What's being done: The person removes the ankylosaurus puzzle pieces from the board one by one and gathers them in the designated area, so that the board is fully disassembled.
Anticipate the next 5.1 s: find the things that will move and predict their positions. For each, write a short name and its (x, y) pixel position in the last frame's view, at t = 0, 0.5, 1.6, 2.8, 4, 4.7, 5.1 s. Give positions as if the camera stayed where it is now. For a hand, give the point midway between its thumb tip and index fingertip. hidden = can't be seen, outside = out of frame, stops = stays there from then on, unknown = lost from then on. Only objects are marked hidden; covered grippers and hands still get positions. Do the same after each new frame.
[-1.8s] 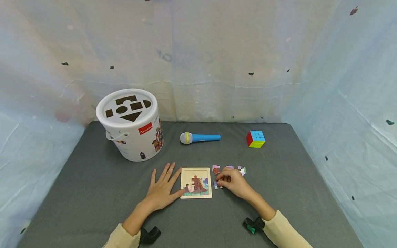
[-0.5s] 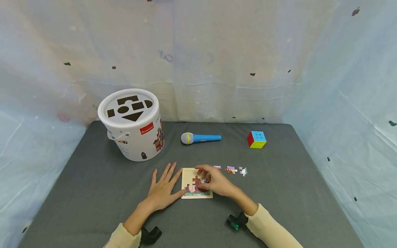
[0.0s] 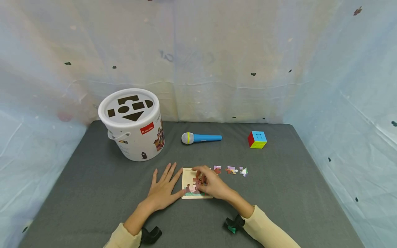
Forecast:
brown center puzzle piece: (197, 182) (197, 183) (198, 183) (220, 178) (233, 184) stops
right hand: (191, 178) (191, 182) (193, 178) (218, 176) (230, 181) (200, 178) (198, 180)

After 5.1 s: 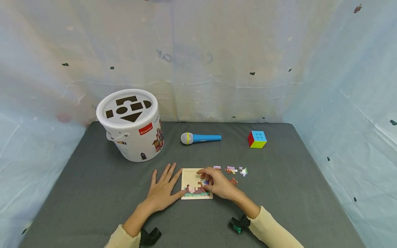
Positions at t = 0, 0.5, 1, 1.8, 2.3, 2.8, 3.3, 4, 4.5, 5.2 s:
purple and orange puzzle piece: (204, 183) (204, 183) (204, 183) (205, 182) (205, 182) (205, 182) (205, 182) (205, 181) (204, 181) (217, 178)
right hand: (197, 181) (197, 183) (196, 182) (195, 184) (197, 184) (197, 181) (197, 183) (197, 185) (198, 183) (212, 177)

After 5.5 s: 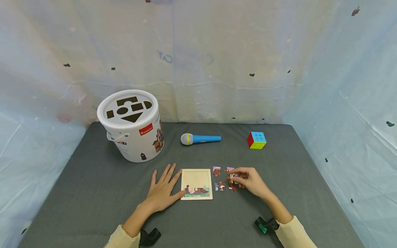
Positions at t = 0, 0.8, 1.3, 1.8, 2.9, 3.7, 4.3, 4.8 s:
purple and orange puzzle piece: (233, 178) (246, 186) stops
right hand: (229, 177) (243, 184) (241, 185) (241, 184) (203, 180) (183, 193) stops

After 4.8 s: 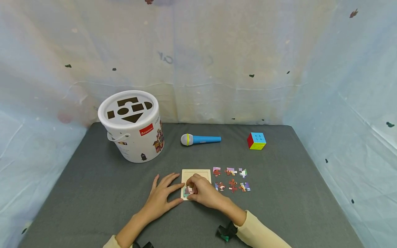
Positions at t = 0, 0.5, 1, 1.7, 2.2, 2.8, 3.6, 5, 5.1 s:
green corner puzzle piece with pink patch: (188, 192) (188, 191) (189, 191) (192, 189) (220, 199) (223, 202) (222, 202) hidden hidden
right hand: (184, 193) (184, 192) (184, 189) (186, 187) (215, 196) (218, 200) (215, 194) (187, 196) (187, 196)

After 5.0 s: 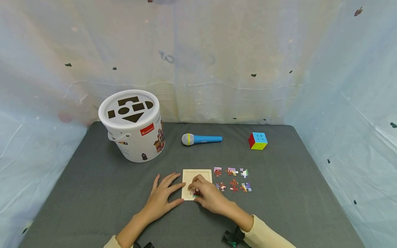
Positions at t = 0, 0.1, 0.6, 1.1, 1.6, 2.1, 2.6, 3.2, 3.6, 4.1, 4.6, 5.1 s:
pink, brown and green edge puzzle piece: (196, 193) (196, 193) (196, 193) (196, 193) (196, 193) (197, 196) (221, 191) (237, 198) (237, 203) stops
right hand: (188, 197) (188, 197) (188, 197) (188, 196) (187, 196) (188, 197) (214, 189) (235, 198) (234, 203) (235, 203) (236, 203) (220, 192)

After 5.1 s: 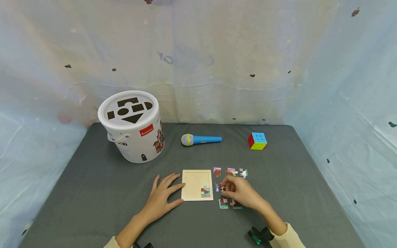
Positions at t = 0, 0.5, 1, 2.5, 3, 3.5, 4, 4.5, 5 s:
green corner puzzle piece with brown tail: (205, 192) (205, 192) (205, 192) (205, 192) (206, 192) (206, 192) (205, 193) (206, 194) (216, 195)
right hand: (219, 192) (202, 190) (201, 191) (199, 195) (198, 194) (198, 195) (198, 196) (198, 197) (210, 195)

